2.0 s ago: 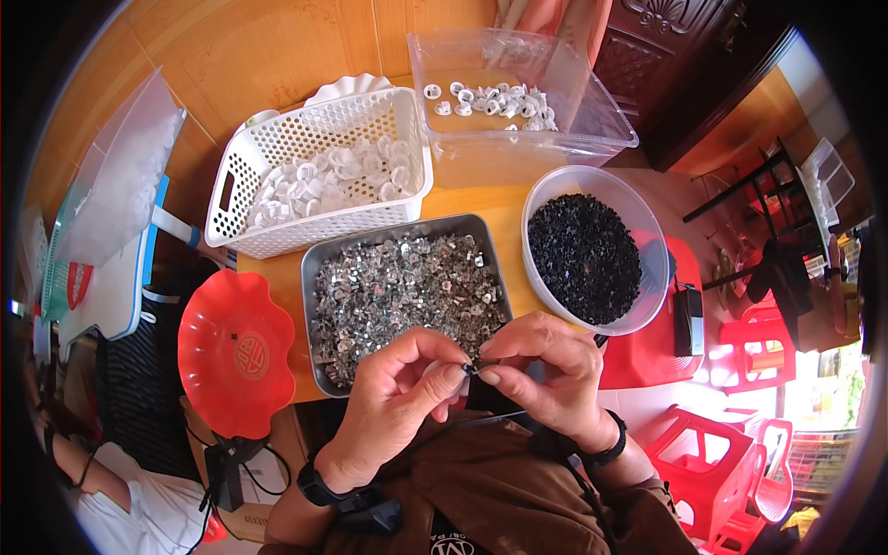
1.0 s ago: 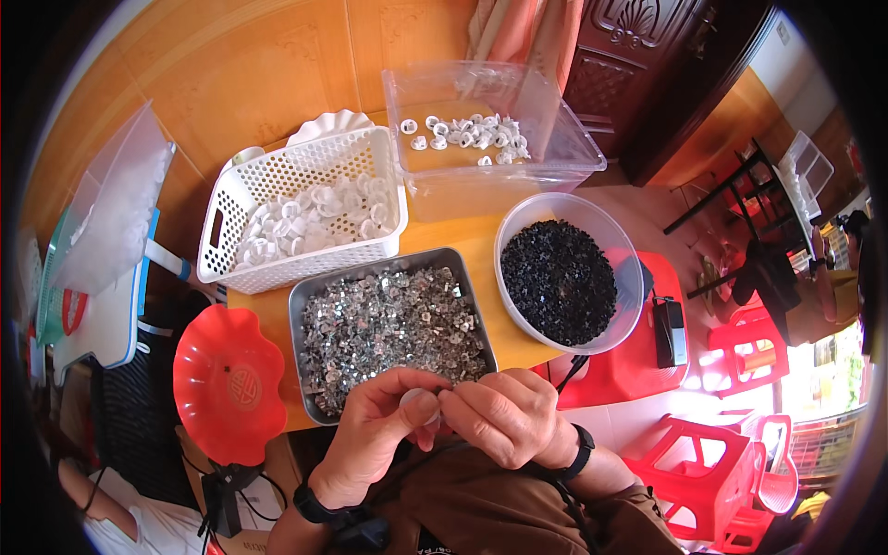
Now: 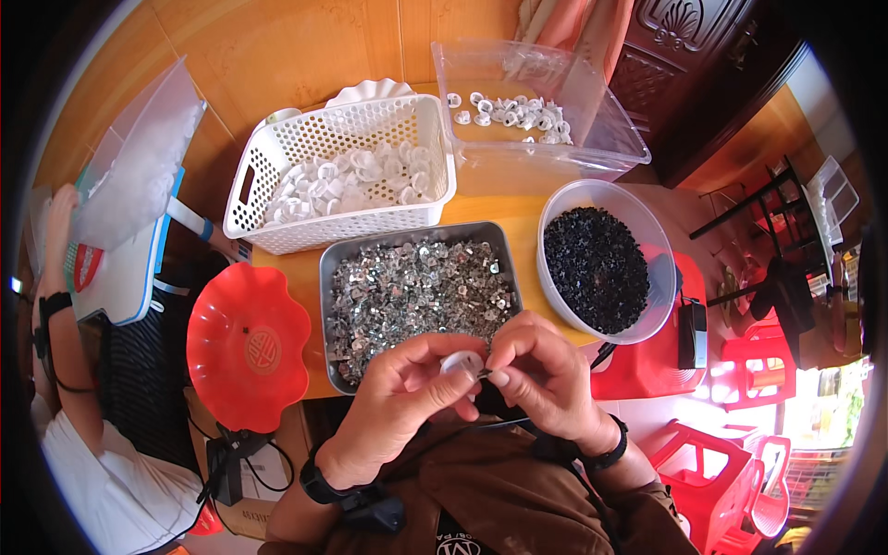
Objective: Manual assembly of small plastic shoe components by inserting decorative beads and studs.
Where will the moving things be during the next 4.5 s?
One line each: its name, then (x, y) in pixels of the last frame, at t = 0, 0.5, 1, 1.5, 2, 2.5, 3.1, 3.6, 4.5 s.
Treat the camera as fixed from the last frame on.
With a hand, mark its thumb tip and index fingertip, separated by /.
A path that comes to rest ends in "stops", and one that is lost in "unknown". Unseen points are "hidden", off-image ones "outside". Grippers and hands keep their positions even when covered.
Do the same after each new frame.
white round plastic cap: (461, 366) (463, 367) (467, 371) (468, 367) (463, 405) (461, 379) (458, 359) (469, 352) (475, 363)
small black plastic insert: (484, 373) (478, 364) (479, 363) (482, 367) (479, 371) (476, 374) (483, 356) stops
left hand: (473, 380)/(481, 342) (455, 379)/(460, 337) (462, 388)/(464, 347) (468, 382)/(467, 343) (477, 392)/(484, 390) (470, 371)/(466, 362) (472, 354)/(466, 341) (458, 356)/(466, 327) (475, 377)/(475, 343)
right hand: (490, 373)/(496, 363) (491, 370)/(495, 357) (496, 368)/(499, 354) (498, 371)/(501, 360) (504, 414)/(491, 402) (482, 383)/(486, 370) (490, 361)/(491, 353) (503, 353)/(507, 344) (499, 354)/(501, 348)

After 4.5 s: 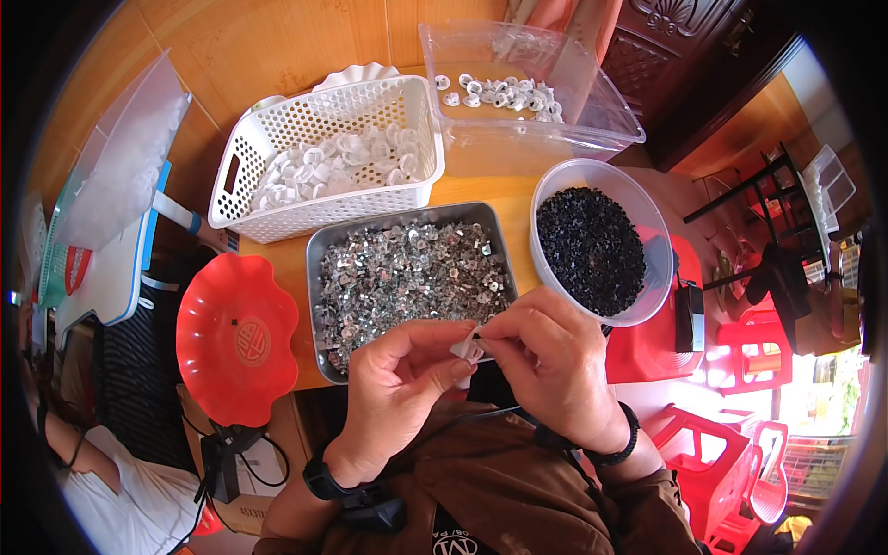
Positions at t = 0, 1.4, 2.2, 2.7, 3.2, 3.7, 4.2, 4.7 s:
white round plastic cap: (468, 348) (484, 346) (472, 330) (477, 336) (472, 344) (477, 338) (478, 337) (484, 344)
left hand: (469, 363)/(467, 327) (472, 353)/(467, 340) (458, 344)/(461, 320) (463, 348)/(461, 326) stops
right hand: (493, 338)/(495, 331) (500, 351)/(512, 336) (485, 339)/(490, 312) (490, 343)/(493, 319) (488, 350)/(492, 332) (492, 344)/(491, 328) (482, 340)/(486, 315) (490, 341)/(503, 326)

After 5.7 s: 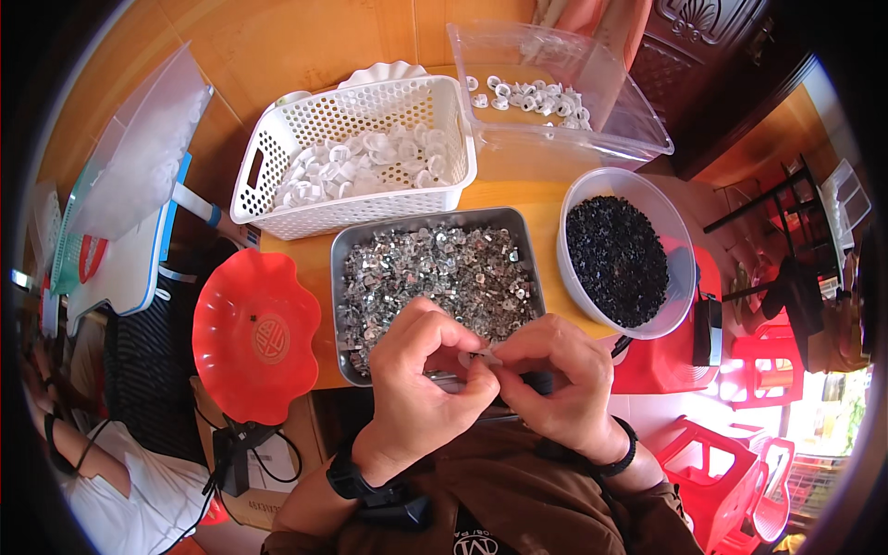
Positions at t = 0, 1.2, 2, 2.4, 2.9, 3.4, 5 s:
white round plastic cap: (479, 358) (448, 352) hidden hidden hidden hidden hidden
white round plastic cap: hidden hidden hidden (407, 151) (422, 349) (480, 396) (385, 335)
left hand: (472, 360)/(468, 346) (446, 354)/(438, 343) (337, 338)/(331, 327) (342, 343)/(339, 336) (407, 359)/(415, 324) (460, 397)/(473, 356) (357, 341)/(380, 314)
right hand: (499, 365)/(504, 352) (462, 359)/(461, 342) (434, 161)/(420, 156) (421, 155)/(408, 144) (445, 361)/(425, 328) (487, 400)/(487, 364) (472, 328)/(473, 324)

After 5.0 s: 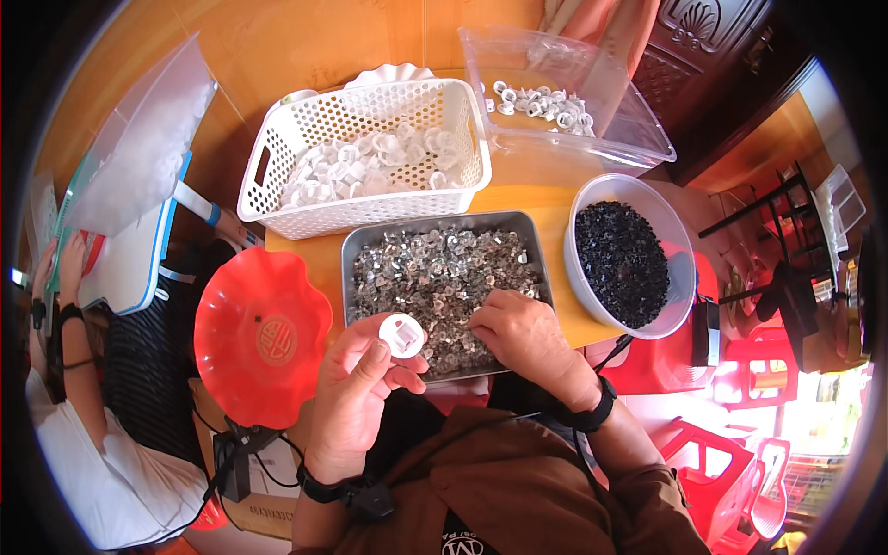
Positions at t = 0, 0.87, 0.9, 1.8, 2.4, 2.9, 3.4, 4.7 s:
white round plastic cap: (402, 336) (443, 321) (440, 321) (468, 359) (466, 362) (481, 370) (487, 370) (505, 395)
small silver metal stud: hidden (480, 322) (479, 322) (505, 366) (508, 372) (507, 382) (486, 386) hidden
left hand: (375, 342)/(395, 315) (446, 331)/(450, 301) (436, 324)/(442, 295) (462, 388)/(456, 336) (454, 384)/(455, 328) (464, 382)/(481, 342) (481, 384)/(484, 346) (494, 387)/(509, 377)
right hand: (481, 330)/(482, 326) (485, 334)/(481, 327) (488, 333)/(483, 324) (519, 367)/(525, 357) (527, 374)/(533, 364) (521, 387)/(524, 376) (513, 399)/(508, 380) (520, 406)/(522, 391)

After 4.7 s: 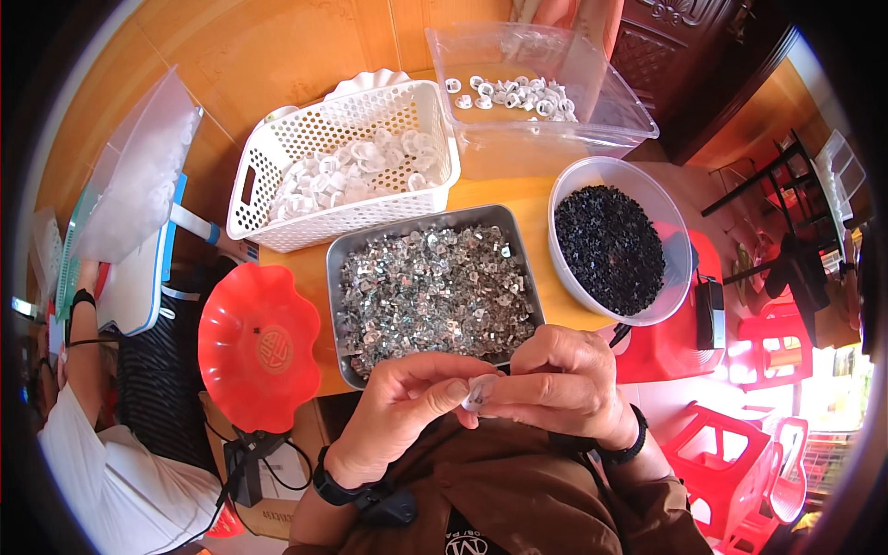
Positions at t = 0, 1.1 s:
white round plastic cap: (479, 391) (481, 372)
left hand: (466, 384)/(487, 372) (471, 382)/(491, 350)
right hand: (497, 402)/(492, 387) (481, 386)/(502, 349)

